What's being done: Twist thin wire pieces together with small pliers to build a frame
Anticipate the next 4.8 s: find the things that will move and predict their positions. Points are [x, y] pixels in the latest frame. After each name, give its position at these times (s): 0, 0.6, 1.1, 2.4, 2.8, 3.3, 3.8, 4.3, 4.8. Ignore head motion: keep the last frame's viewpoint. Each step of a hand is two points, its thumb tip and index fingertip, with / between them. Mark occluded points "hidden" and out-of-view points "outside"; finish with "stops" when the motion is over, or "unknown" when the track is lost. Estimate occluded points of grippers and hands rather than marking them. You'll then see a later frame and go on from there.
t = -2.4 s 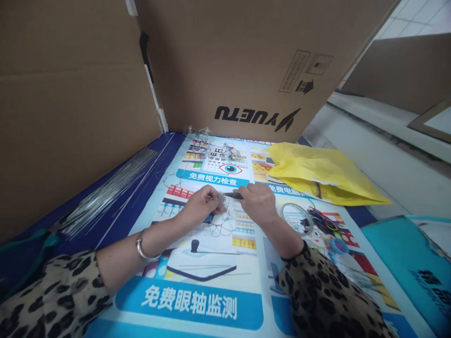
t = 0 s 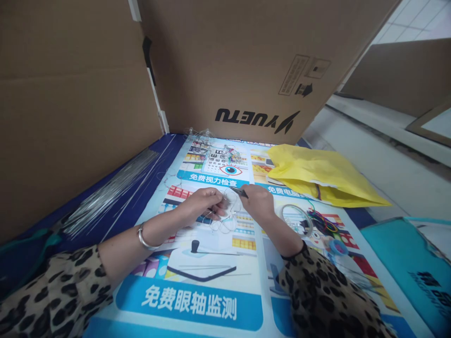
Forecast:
small metal pliers: [241, 192] [241, 193] [240, 193] [235, 197] stops
right hand: [242, 194]/[243, 193] [244, 191]/[246, 193] [243, 195]/[242, 194] [238, 197]/[236, 198] [237, 198]/[235, 196] [238, 199]/[236, 199] stops

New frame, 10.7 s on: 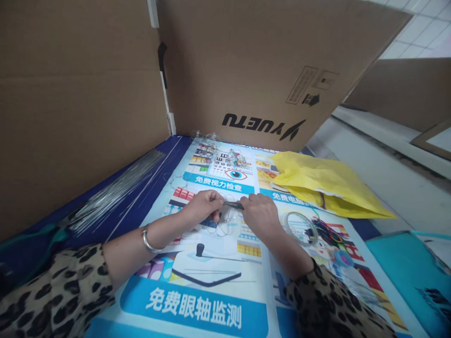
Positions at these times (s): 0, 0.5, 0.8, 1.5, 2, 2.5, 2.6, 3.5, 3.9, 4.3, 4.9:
small metal pliers: [237, 205] [237, 205] [238, 206] [238, 205] [238, 206] [240, 206] [239, 206] [239, 207] [239, 207] [247, 202] [245, 202]

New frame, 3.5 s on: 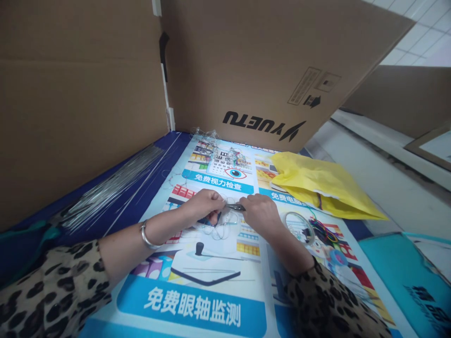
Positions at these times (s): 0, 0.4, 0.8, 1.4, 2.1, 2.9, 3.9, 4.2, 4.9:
small metal pliers: [238, 207] [238, 206] [246, 201] [245, 201] [246, 205] [242, 207] [243, 206] [242, 207] [239, 209]
left hand: [226, 205]/[221, 210] [225, 202]/[221, 208] [222, 197]/[217, 202] [225, 198]/[219, 204] [226, 195]/[221, 197] [223, 193]/[220, 197] [232, 203]/[233, 197] [234, 211]/[233, 202] [235, 214]/[228, 208]
right hand: [246, 207]/[244, 207] [245, 209]/[244, 207] [253, 204]/[250, 200] [250, 202]/[246, 200] [250, 209]/[250, 210] [253, 211]/[250, 213] [254, 210]/[252, 211] [253, 211]/[251, 212] [252, 213]/[248, 213]

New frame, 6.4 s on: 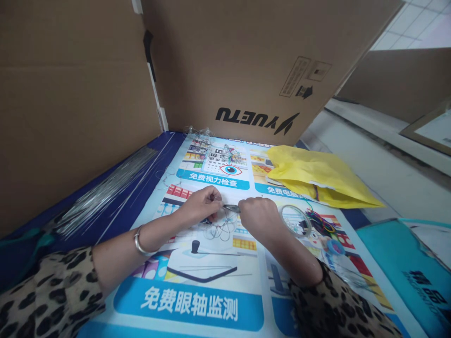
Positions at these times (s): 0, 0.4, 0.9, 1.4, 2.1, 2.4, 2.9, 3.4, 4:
left hand: [224, 203]/[220, 202] [220, 198]/[216, 201] [219, 200]/[217, 202] [218, 199]/[216, 202] [218, 200]/[216, 203] [217, 201]/[216, 204] [216, 201]/[215, 203] stops

